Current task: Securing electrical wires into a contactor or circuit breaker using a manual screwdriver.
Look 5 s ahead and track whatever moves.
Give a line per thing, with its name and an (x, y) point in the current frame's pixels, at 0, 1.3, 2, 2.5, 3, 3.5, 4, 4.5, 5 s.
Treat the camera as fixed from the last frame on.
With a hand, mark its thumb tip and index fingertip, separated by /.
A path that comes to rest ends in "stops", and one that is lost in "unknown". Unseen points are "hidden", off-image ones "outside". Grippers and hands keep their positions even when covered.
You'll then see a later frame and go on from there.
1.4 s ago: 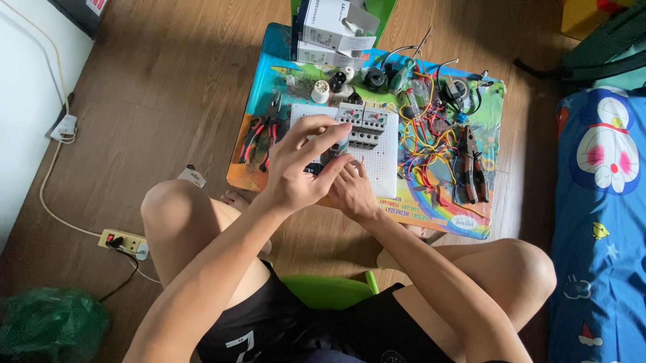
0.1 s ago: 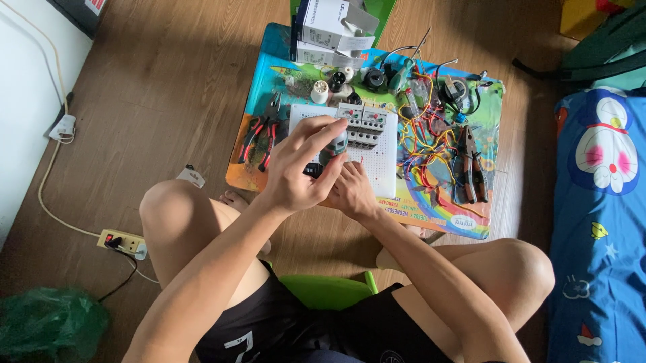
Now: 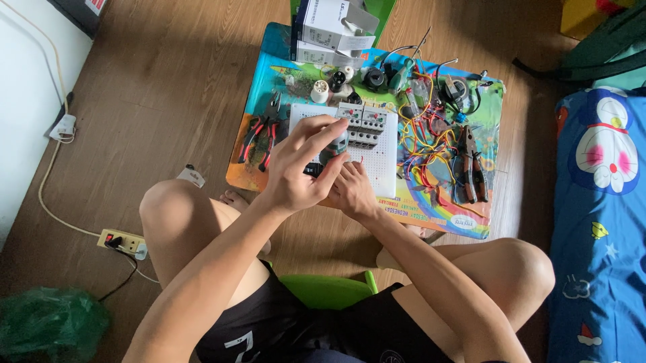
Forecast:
teal and gray screwdriver: (333, 149) (335, 147) (337, 138) (335, 143) (332, 145) (334, 137) (336, 143) (334, 146) (339, 137)
left hand: (344, 151)/(348, 124) (347, 150)/(354, 123) (349, 146)/(350, 119) (354, 146)/(350, 125) (352, 154)/(344, 123) (337, 139)/(350, 115) (351, 149)/(355, 125) (351, 155)/(347, 126) (346, 143)/(357, 120)

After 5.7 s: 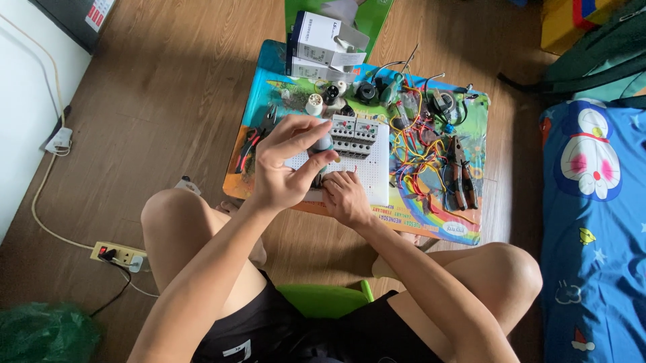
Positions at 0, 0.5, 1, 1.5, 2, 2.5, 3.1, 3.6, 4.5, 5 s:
left hand: (335, 152)/(335, 128) (334, 159)/(339, 134) (331, 151)/(328, 126) (343, 162)/(334, 137) (336, 161)/(337, 114) (341, 157)/(344, 135) (345, 164)/(339, 133) (336, 160)/(341, 141) (342, 162)/(345, 137) (339, 158)/(335, 132)

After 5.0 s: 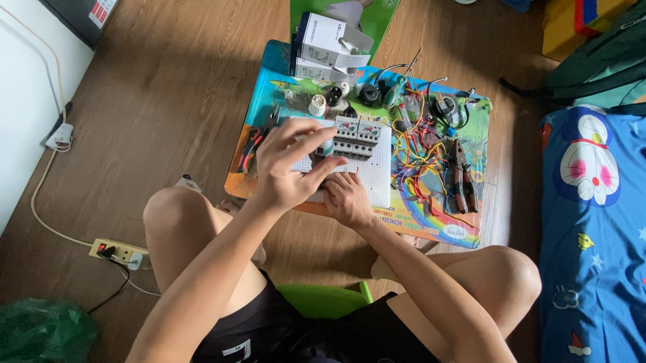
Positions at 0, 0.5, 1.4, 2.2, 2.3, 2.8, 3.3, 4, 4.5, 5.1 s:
teal and gray screwdriver: (323, 150) (331, 150) (335, 151) (334, 148) (337, 152) (328, 145) (328, 149) (329, 149) (335, 155) (356, 153)
left hand: (341, 157)/(338, 131) (343, 158)/(348, 128) (348, 165)/(354, 138) (352, 157)/(352, 128) (352, 162)/(359, 136) (346, 148)/(341, 120) (340, 158)/(347, 132) (349, 152)/(348, 123) (351, 165)/(351, 132) (363, 169)/(354, 142)
right hand: (325, 189)/(327, 189) (325, 189)/(327, 190) (323, 188)/(326, 190) (324, 187)/(327, 191) (324, 188)/(327, 190) (324, 187)/(326, 190) (325, 188)/(327, 190) (324, 189)/(327, 190) (323, 188)/(327, 189) (318, 210)/(326, 181)

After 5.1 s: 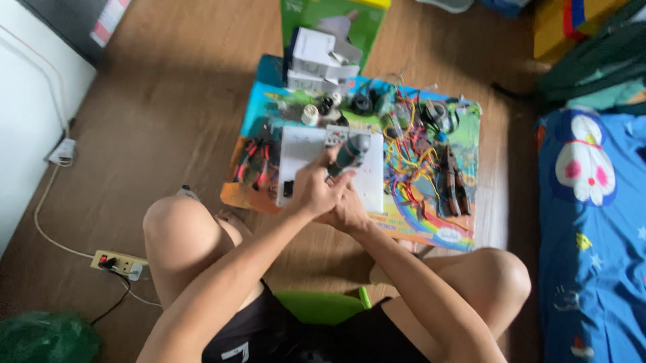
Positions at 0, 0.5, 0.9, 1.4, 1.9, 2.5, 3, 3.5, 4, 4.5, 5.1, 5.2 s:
teal and gray screwdriver: (346, 158) (335, 158) (329, 156) (325, 158) (324, 154) (322, 154) (326, 156) (325, 158) (328, 156) (332, 163) (326, 156) (328, 156)
left hand: (354, 175)/(344, 148) (347, 161)/(346, 134) (349, 158)/(349, 133) (340, 166)/(350, 143) (346, 162)/(346, 131) (335, 164)/(338, 130) (346, 163)/(348, 131) (339, 165)/(345, 137) (343, 161)/(345, 133) (345, 170)/(355, 145) (346, 156)/(344, 128) (346, 158)/(346, 130)
right hand: (314, 216)/(321, 187) (319, 196)/(318, 188) (322, 195)/(325, 195) (319, 194)/(321, 194) (314, 193)/(322, 187) (309, 195)/(323, 197) (319, 192)/(325, 194) (314, 192)/(322, 195) (321, 194)/(322, 190) stops

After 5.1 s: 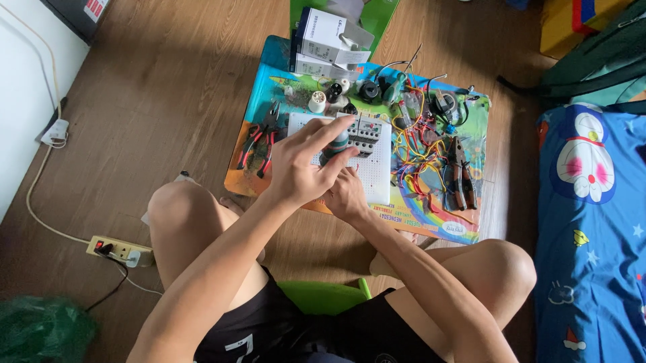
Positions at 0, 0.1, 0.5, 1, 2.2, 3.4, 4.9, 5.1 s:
teal and gray screwdriver: (335, 146) (338, 147) (344, 152) (333, 145) (334, 151) (336, 151) (294, 142) (297, 142)
left hand: (356, 147)/(356, 118) (356, 149)/(358, 120) (360, 164)/(370, 131) (357, 151)/(358, 117) (356, 158)/(359, 122) (349, 163)/(352, 111) (301, 130)/(291, 103) (304, 130)/(294, 103)
right hand: (322, 183)/(323, 180) (323, 182)/(323, 180) (324, 184)/(324, 186) (320, 182)/(323, 184) (318, 182)/(321, 180) (312, 186)/(322, 187) (402, 180)/(404, 178) (401, 178)/(402, 176)

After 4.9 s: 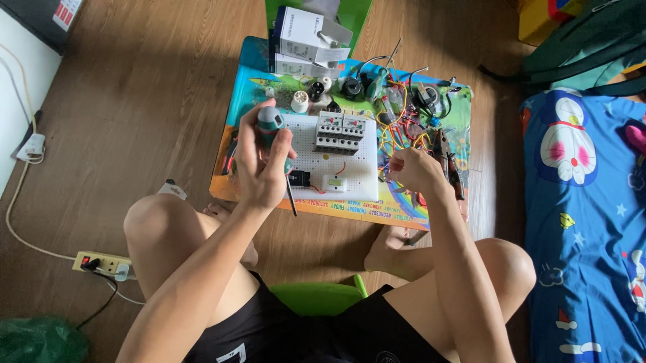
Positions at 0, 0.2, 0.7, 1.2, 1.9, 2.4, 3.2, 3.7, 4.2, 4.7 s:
teal and gray screwdriver: (278, 146) (280, 146) (278, 153) (275, 156) (264, 151) (262, 141) (254, 141) (279, 145) (283, 147) (316, 140)
short yellow wire: hidden hidden hidden (420, 137) (398, 135) (395, 150) (391, 176) (357, 179) (347, 175) (342, 175)
left hand: (284, 134)/(272, 106) (287, 134)/(275, 106) (292, 132)/(286, 121) (298, 136)/(286, 126) (278, 121)/(266, 111) (270, 107)/(254, 98) (266, 120)/(253, 114) (293, 121)/(283, 121) (298, 124)/(288, 124) (345, 132)/(327, 115)
right hand: (391, 176)/(393, 173) (390, 174)/(391, 172) (426, 154)/(425, 150) (426, 142)/(425, 137) (397, 139)/(397, 131) (332, 100)/(330, 91) (376, 176)/(373, 169) (354, 181)/(350, 175) (345, 176)/(341, 172) (344, 178)/(342, 169)

